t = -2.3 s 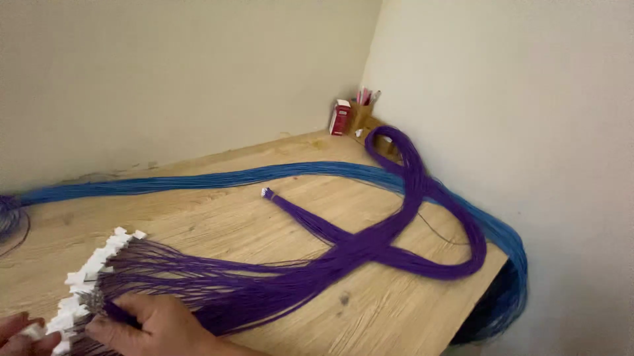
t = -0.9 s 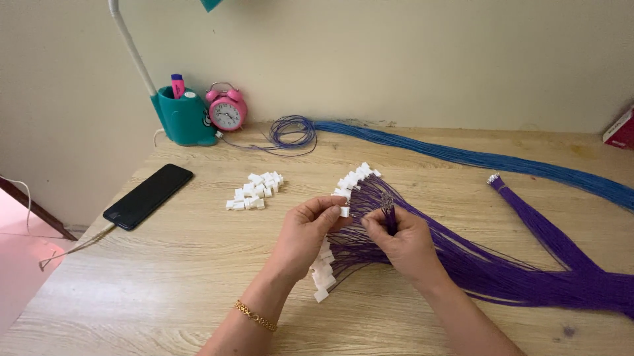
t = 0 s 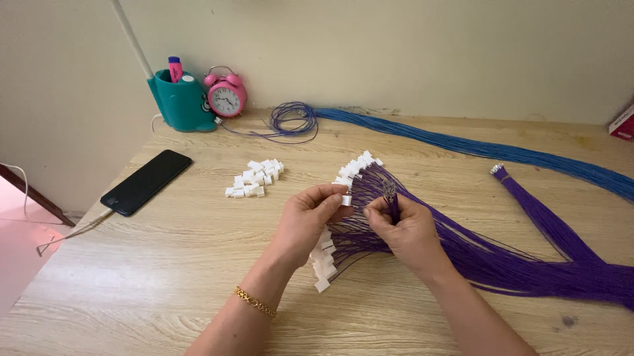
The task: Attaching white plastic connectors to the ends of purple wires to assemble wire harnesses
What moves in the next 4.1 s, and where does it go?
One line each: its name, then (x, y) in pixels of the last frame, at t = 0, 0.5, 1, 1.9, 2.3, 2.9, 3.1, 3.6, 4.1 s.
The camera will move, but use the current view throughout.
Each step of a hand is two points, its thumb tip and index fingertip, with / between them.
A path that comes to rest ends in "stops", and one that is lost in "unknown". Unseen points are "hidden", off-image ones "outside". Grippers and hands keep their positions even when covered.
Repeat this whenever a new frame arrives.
bundle of purple wires: (392, 205) (393, 205) (388, 208) (373, 206) (385, 199) (393, 195) stops
left hand: (342, 198)/(347, 190) (350, 202)/(353, 193) (352, 204)/(356, 197) (361, 205)/(361, 200) (350, 201)/(353, 197) (254, 192)/(261, 186) (260, 195)/(267, 192) (267, 197)/(241, 175) (279, 201)/(274, 184)
right hand: (368, 214)/(370, 211) (366, 212)/(367, 211) (367, 210)/(367, 211) (361, 213)/(361, 223) (368, 205)/(368, 212) (379, 199)/(376, 205) stops

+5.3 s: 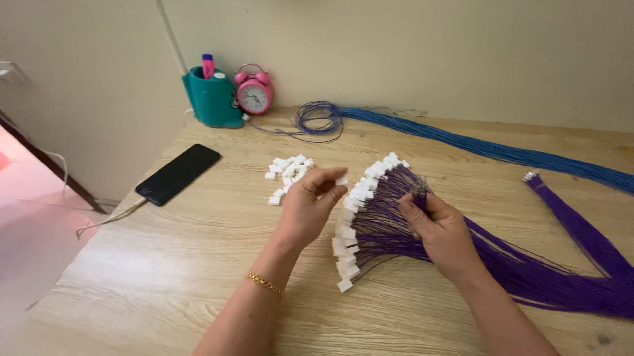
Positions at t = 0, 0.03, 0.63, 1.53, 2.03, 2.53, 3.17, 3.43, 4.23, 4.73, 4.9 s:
bundle of purple wires: (420, 199) (420, 199) (424, 208) (422, 209) (420, 211) (421, 210) (420, 198) (402, 205) (424, 204) (423, 207) (422, 211)
white plastic connector: (342, 181) (348, 183) (370, 201) (374, 205) (379, 205) (380, 203) hidden hidden hidden hidden hidden
white plastic connector: hidden hidden (277, 201) (277, 201) (277, 201) (277, 201) (277, 201) (277, 201) (298, 191) (311, 184) (343, 185)
left hand: (344, 190)/(342, 171) (349, 190)/(348, 172) (362, 200)/(373, 190) (370, 203)/(377, 193) (376, 204)/(382, 195) (375, 202)/(382, 194) (370, 206)/(378, 208) (384, 202)/(385, 189) (280, 206)/(265, 196) (314, 191)/(306, 179) (344, 190)/(342, 173)
right hand: (404, 201)/(400, 207) (404, 202)/(400, 207) (398, 212)/(400, 212) (397, 216)/(399, 217) (399, 213)/(398, 216) (397, 212)/(396, 212) (404, 200)/(398, 205) (394, 214)/(391, 215) (402, 205)/(401, 209) (398, 211)/(401, 210) (396, 214)/(400, 212)

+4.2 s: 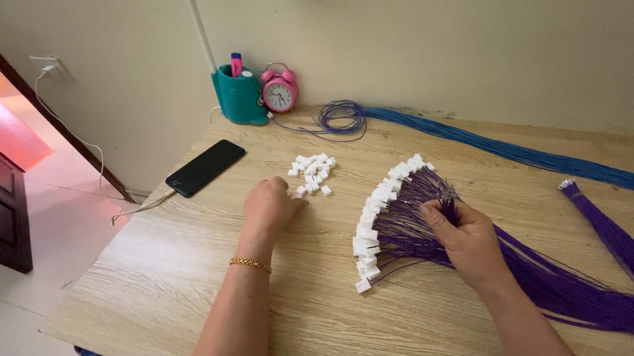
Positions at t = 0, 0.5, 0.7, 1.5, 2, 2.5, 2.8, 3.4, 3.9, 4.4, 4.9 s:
bundle of purple wires: (449, 208) (448, 211) (447, 215) (448, 214) (449, 214) (449, 215) (445, 215) (428, 209) (427, 210) (449, 213) (455, 211)
white plastic connector: (321, 188) (334, 182) (367, 185) (394, 199) (396, 199) (399, 204) (404, 207) hidden hidden hidden hidden
left hand: (301, 203)/(286, 192) (336, 189)/(328, 178) (367, 189)/(365, 173) (387, 200)/(393, 192) (389, 200)/(395, 190) (392, 204)/(398, 195) (400, 208)/(403, 199) (398, 200)/(400, 188) (398, 200)/(400, 196) (402, 202)/(406, 196) (308, 195)/(298, 183)
right hand: (425, 207)/(424, 211) (421, 213)/(424, 213) (419, 217)/(423, 215) (419, 217)/(423, 215) (423, 213)/(424, 219) (423, 215)/(424, 221) (419, 214)/(419, 221) (414, 213)/(409, 213) (413, 213)/(414, 231) (422, 211)/(424, 207) (427, 206)/(424, 210)

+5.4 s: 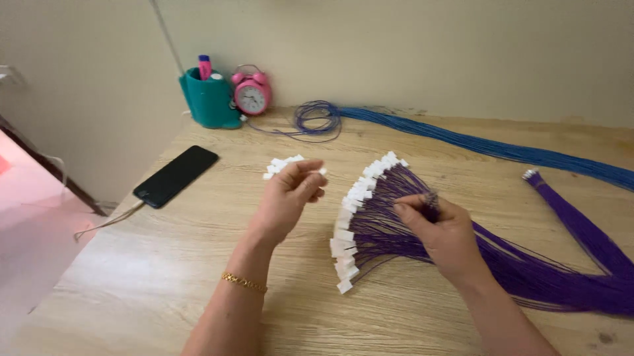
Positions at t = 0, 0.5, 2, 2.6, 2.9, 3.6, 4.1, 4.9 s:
bundle of purple wires: (431, 210) (427, 211) (419, 213) (416, 214) (415, 218) (416, 215) (415, 214) (401, 206)
white plastic connector: (322, 172) (363, 198) (371, 207) (373, 205) (375, 204) (378, 205) (380, 206) hidden
left hand: (319, 176)/(321, 167) (354, 192)/(367, 191) (364, 199)/(376, 200) (365, 199)/(378, 199) (366, 198)/(379, 199) (373, 200)/(385, 198) (378, 201)/(389, 198) (386, 204)/(387, 193)
right hand: (397, 208)/(401, 201) (395, 214)/(399, 208) (394, 215)/(396, 212) (397, 214)/(399, 215) (394, 212)/(399, 216) (394, 213)/(396, 217) (392, 215)/(395, 215) (390, 213)/(385, 209)

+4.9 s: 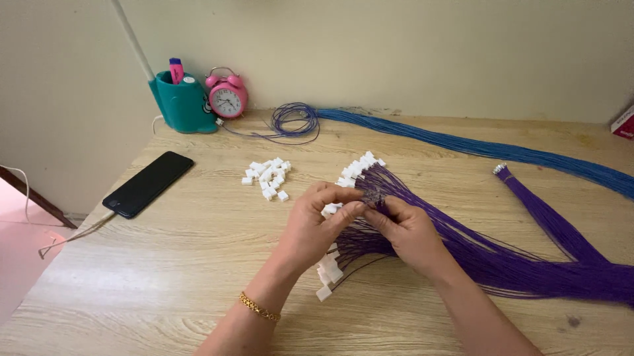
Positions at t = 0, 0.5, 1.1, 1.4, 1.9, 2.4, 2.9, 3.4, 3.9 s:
bundle of purple wires: (378, 205) (397, 196) (388, 201) (390, 199) (397, 201) (396, 203) (396, 207) (392, 206) (390, 206)
white plastic connector: (282, 196) hidden hidden hidden (343, 197) (348, 202) (351, 205) stops
left hand: (363, 203)/(363, 193) (308, 188)/(313, 182) (288, 202)/(286, 196) (301, 206)/(299, 196) (350, 210)/(350, 187) (345, 210)/(356, 193) (349, 215)/(356, 197) (350, 217)/(356, 203) (352, 210)/(358, 195)
right hand: (368, 212)/(363, 208) (380, 200)/(378, 209) (372, 204)/(373, 211) (372, 206)/(373, 211) (372, 210)/(375, 207) (373, 212)/(375, 209) (372, 214)/(375, 210) (372, 216)/(374, 215) (370, 209)/(372, 210)

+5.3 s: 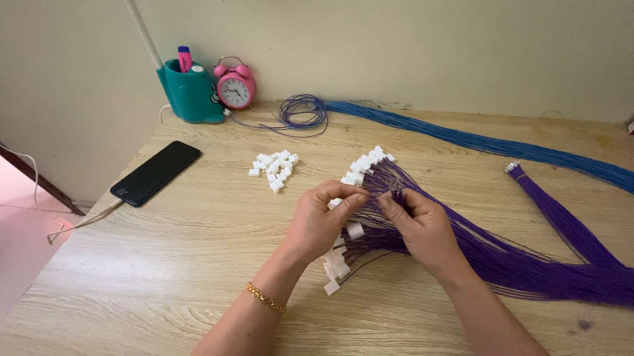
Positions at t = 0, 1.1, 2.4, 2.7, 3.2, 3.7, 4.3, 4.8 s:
white plastic connector: (276, 186) hidden (352, 190) (352, 191) (357, 196) stops
left hand: (364, 195)/(367, 189) (281, 190)/(280, 186) (351, 195)/(355, 180) (352, 196)/(356, 181) (357, 202)/(361, 186) (358, 198)/(362, 184) (360, 200)/(363, 186) (361, 200)/(365, 188)

